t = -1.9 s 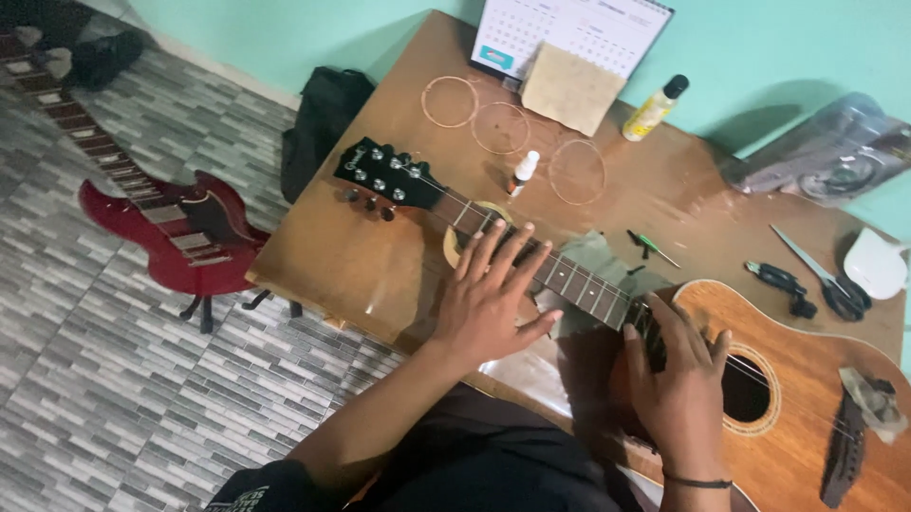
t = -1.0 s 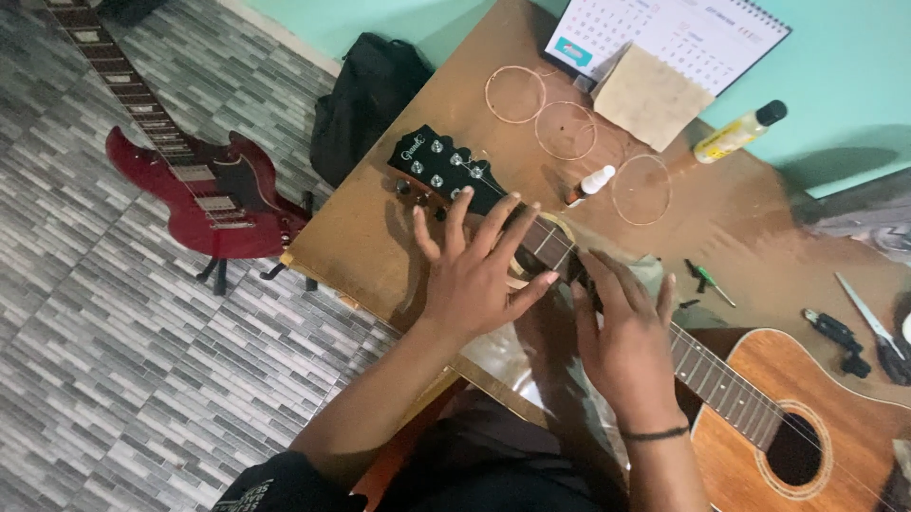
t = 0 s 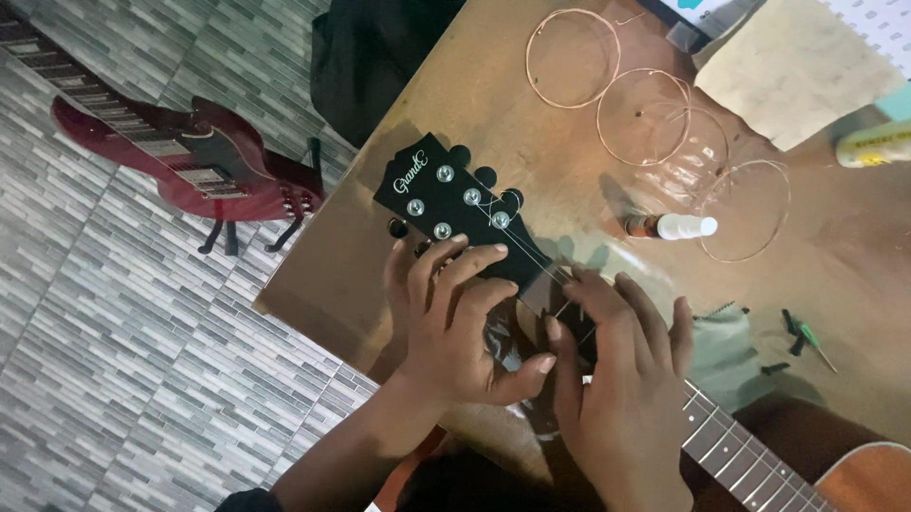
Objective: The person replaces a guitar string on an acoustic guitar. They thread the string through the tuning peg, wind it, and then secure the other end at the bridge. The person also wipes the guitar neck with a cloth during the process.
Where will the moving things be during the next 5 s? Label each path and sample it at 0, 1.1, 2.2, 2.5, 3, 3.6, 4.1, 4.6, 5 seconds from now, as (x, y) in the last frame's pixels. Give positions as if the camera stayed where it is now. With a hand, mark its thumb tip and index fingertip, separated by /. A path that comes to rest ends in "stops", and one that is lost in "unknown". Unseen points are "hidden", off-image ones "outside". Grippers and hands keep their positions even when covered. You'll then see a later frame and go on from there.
left hand: (544, 352)/(512, 291) (545, 349)/(509, 289) (554, 372)/(529, 300) (548, 364)/(527, 297) (542, 388)/(524, 304) (535, 366)/(520, 289) stops
right hand: (563, 333)/(572, 299) (563, 326)/(571, 302) (588, 272)/(588, 254) (531, 200)/(523, 181) (515, 229)/(502, 206) (516, 184)/(523, 205) (504, 194)/(528, 158) (571, 348)/(577, 315) (582, 351)/(588, 334)

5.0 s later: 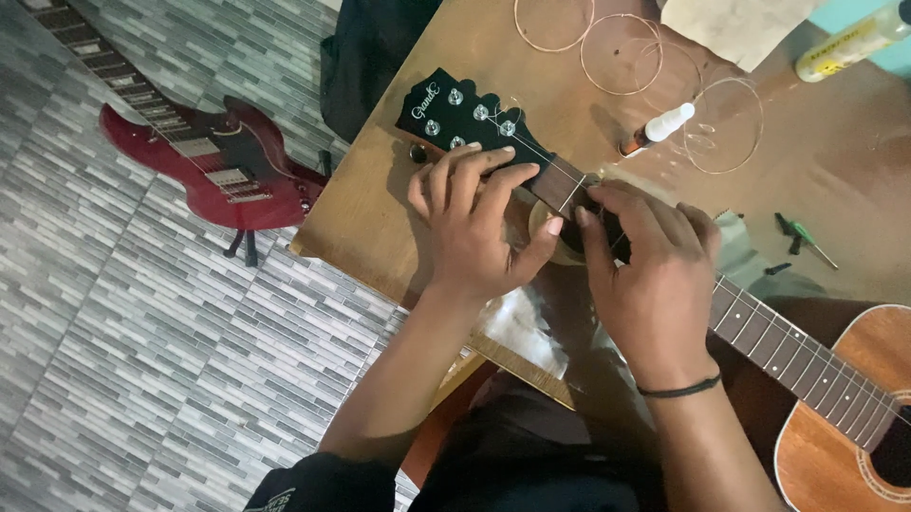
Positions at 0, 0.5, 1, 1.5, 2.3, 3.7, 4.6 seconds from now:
coiled guitar string with yellow tag: (722, 125) (722, 125) (722, 125) (722, 125) (722, 125) (768, 168) outside
left hand: (554, 218)/(531, 169) (552, 214)/(533, 172) (555, 225)/(532, 173) (553, 225)/(532, 175) (807, 447)/(797, 348) (765, 207)/(758, 198) outside
right hand: (589, 214)/(592, 198) (542, 99)/(535, 108) (513, 104)/(520, 119) (529, 108)/(522, 121) (851, 462)/outside (902, 488)/outside outside

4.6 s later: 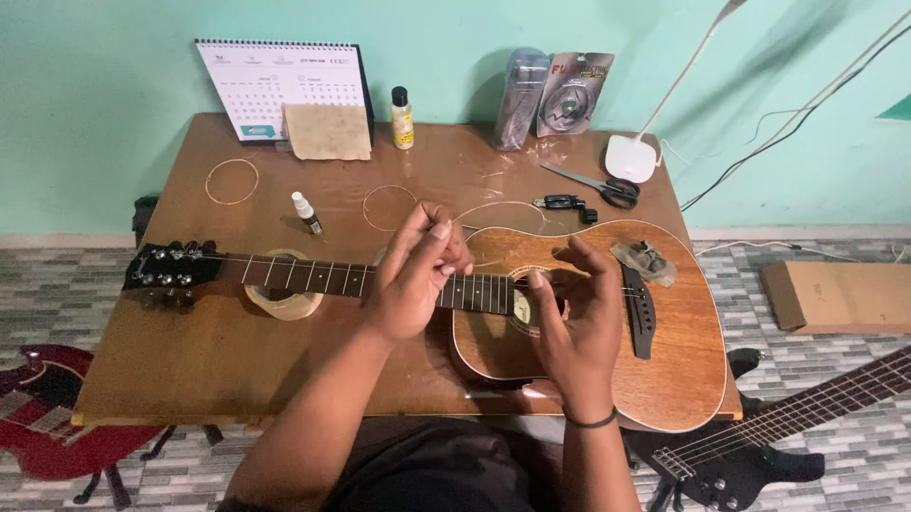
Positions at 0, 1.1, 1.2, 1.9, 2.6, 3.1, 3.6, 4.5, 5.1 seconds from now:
coiled guitar string with yellow tag: (491, 242) (480, 287) (492, 242) (510, 340) (510, 268) (526, 255) (545, 255) (521, 292) (598, 237)
coiled bronze guitar string: hidden (466, 305) (465, 307) (437, 325) (447, 344) (432, 338) (420, 342) (422, 358) (374, 199)
left hand: (444, 232)/(452, 233) (435, 281)/(443, 282) (432, 276)/(438, 279) (428, 276)/(432, 281) (448, 297)/(453, 303) (437, 293)/(445, 294) (432, 299)/(442, 304) (439, 312)/(443, 318) (393, 185)/(396, 191)
right hand: (535, 279)/(575, 240) (514, 264)/(500, 266) (512, 270)/(502, 275) (498, 296)/(516, 296) (488, 299)/(489, 320) (556, 314)/(547, 314) (587, 291)/(569, 303) (522, 300)/(510, 323) (645, 276)/(620, 292)

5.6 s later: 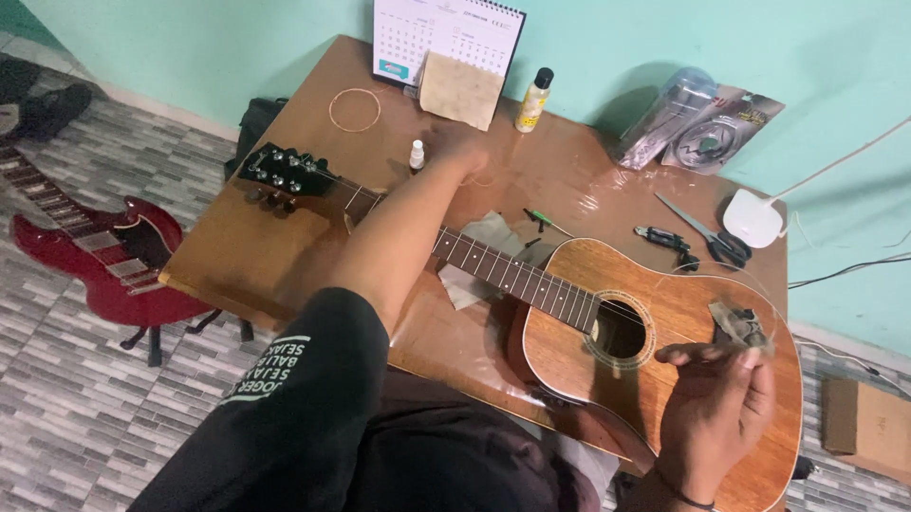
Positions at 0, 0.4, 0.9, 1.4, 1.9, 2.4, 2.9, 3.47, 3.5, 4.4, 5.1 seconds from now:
coiled guitar string with yellow tag: (716, 306) (701, 306) (637, 269) (656, 297) (645, 296) (634, 300) (626, 339) (627, 348) (628, 349) (617, 341) (615, 334)
coiled bronze guitar string: (444, 149) (414, 137) stops
left hand: (470, 168)/(441, 141) (493, 122)/(503, 100) (556, 163)/(541, 161) (608, 310)/(607, 307) (603, 301)/(596, 301) (615, 305)/(606, 309) (615, 307)/(624, 321) (618, 343)/(599, 327) (618, 341)/(598, 326) (590, 316)/(598, 311) (575, 286)/(575, 290)
right hand: (749, 356)/(715, 361) (735, 357)/(700, 366) (672, 315)/(632, 324) (677, 342)/(648, 345) (619, 364)/(674, 317) (610, 378)/(643, 357) (652, 366)/(634, 359) (661, 364)/(637, 369) (663, 364)/(639, 370) (651, 352)/(648, 352) (657, 346)/(654, 345)

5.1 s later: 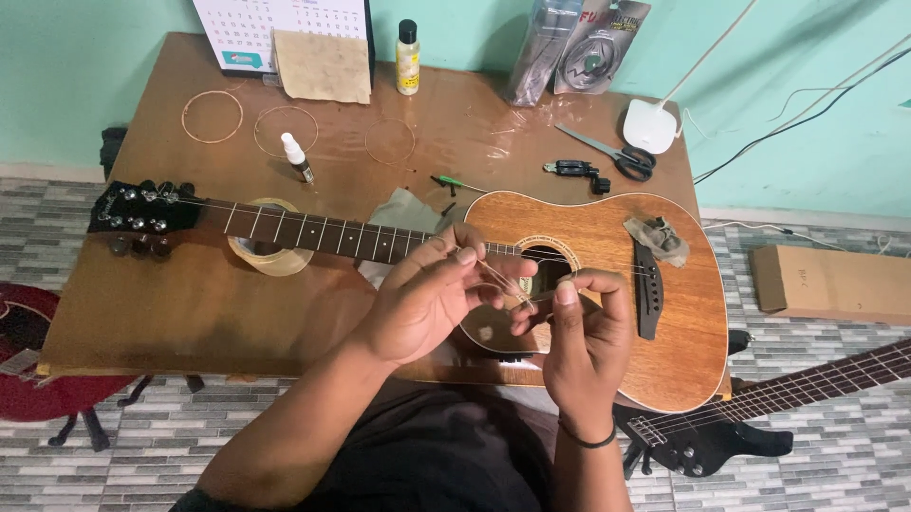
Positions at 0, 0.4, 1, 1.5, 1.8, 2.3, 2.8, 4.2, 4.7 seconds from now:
coiled guitar string with yellow tag: (524, 292) (520, 285) (531, 285) (518, 299) (501, 309) (495, 300) (508, 276) (512, 275) (497, 269)
left hand: (470, 256)/(473, 260) (477, 250)/(485, 249) (520, 290)/(526, 278) (510, 290)/(521, 264) (493, 276)/(505, 279) (470, 240)/(479, 261) (458, 241)/(462, 258) (444, 237)/(448, 257) (425, 223)/(431, 248)
right hand: (567, 291)/(566, 290) (563, 287)/(564, 285) (558, 276)/(552, 270) (541, 276)/(542, 273) (538, 287)/(544, 280) (542, 328)/(537, 330) (534, 288)/(592, 251) (577, 289)/(576, 267) (673, 312)/(605, 349)

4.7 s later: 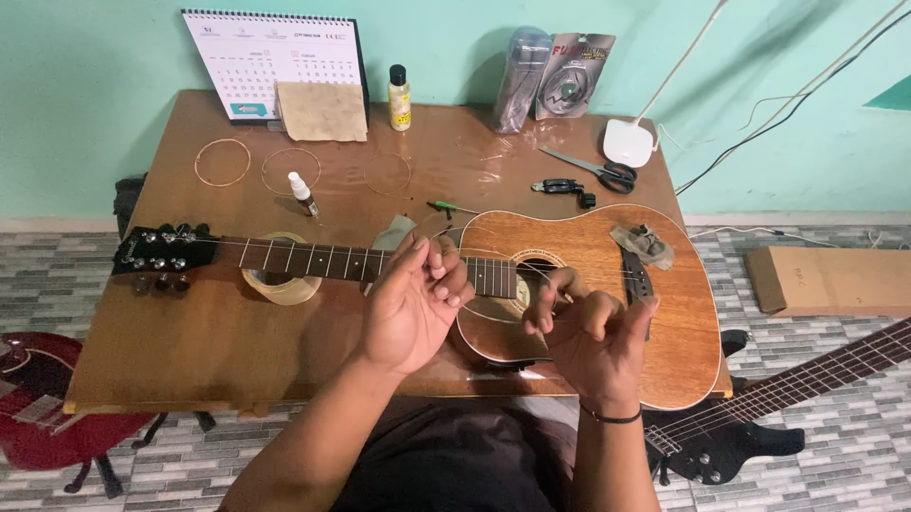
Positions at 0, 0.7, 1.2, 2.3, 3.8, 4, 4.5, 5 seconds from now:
coiled guitar string with yellow tag: (491, 277) (514, 283) (507, 281) (531, 288) (503, 291) (507, 302) (507, 298) (533, 290)
left hand: (423, 240)/(430, 263) (466, 285)/(471, 308) (432, 256)/(437, 281) (458, 268)/(456, 263) (462, 310)/(459, 294) (476, 311)/(482, 303) (480, 328)/(471, 344) (438, 320)/(441, 328)
right hand: (654, 305)/(597, 345) (546, 273)/(590, 287) (619, 274)/(608, 236) (655, 271)/(629, 300) (554, 271)/(553, 280) (533, 278)/(540, 283) (510, 292)/(523, 292) (567, 269)/(570, 279)

